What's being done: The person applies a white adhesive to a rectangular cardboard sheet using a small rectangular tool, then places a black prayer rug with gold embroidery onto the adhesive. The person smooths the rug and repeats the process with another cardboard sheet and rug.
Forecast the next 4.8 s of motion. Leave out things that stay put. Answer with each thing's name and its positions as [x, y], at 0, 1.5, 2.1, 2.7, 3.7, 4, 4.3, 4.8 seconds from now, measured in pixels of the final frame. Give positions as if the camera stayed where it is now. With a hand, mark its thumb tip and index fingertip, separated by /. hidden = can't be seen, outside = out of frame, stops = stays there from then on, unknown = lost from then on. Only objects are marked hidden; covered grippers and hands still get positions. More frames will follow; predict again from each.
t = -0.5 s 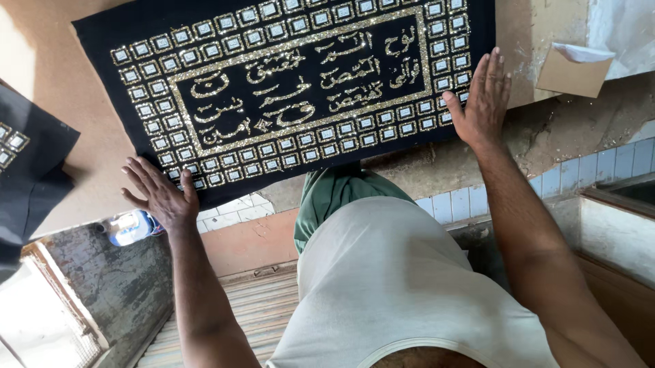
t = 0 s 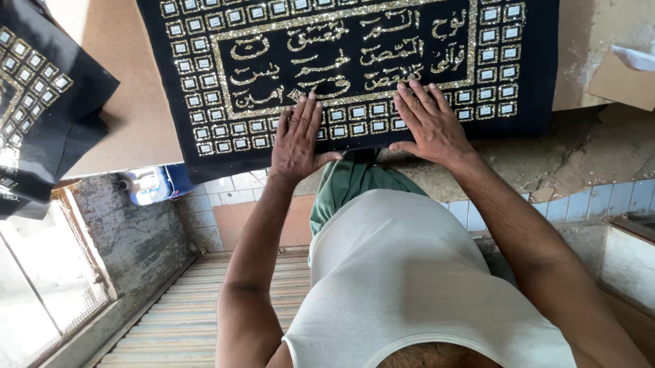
black prayer rug with gold embroidery: [346, 59] [341, 51] [342, 56] [342, 41] [355, 76] [390, 83] [373, 88] [352, 5]
left hand: [341, 154]/[317, 102] [315, 94]/[282, 47] [327, 20]/outside outside unknown
right hand: [391, 150]/[397, 97] [383, 86]/[402, 24] [315, 39]/outside outside [511, 114]/[572, 89] [517, 128]/[561, 112] [539, 135]/[535, 130] [616, 62]/[616, 31]

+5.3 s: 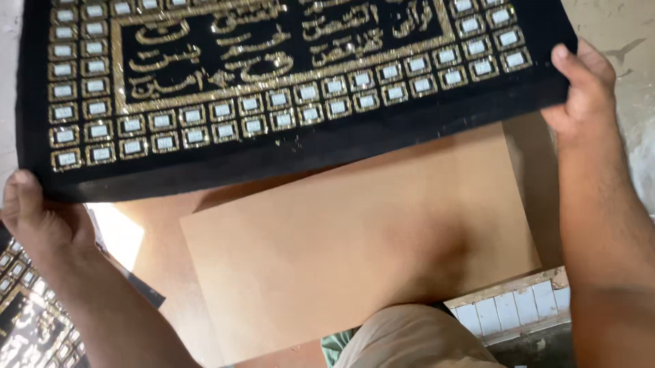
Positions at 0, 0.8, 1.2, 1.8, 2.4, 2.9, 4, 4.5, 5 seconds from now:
black prayer rug with gold embroidery: [287, 51] [299, 62] [274, 36] stops
small rectangular cardboard glue spreader: [627, 238] [627, 238] [627, 238] [628, 241] outside outside outside outside outside
left hand: [31, 175]/[39, 173] [152, 117]/[154, 122] [267, 126]/[251, 120] [414, 151]/[392, 150] [524, 181]/[507, 167] outside outside outside outside
right hand: [557, 54]/[547, 31] [477, 17]/[485, 13] [507, 111]/[528, 96] [632, 242]/[626, 252] outside outside outside outside outside

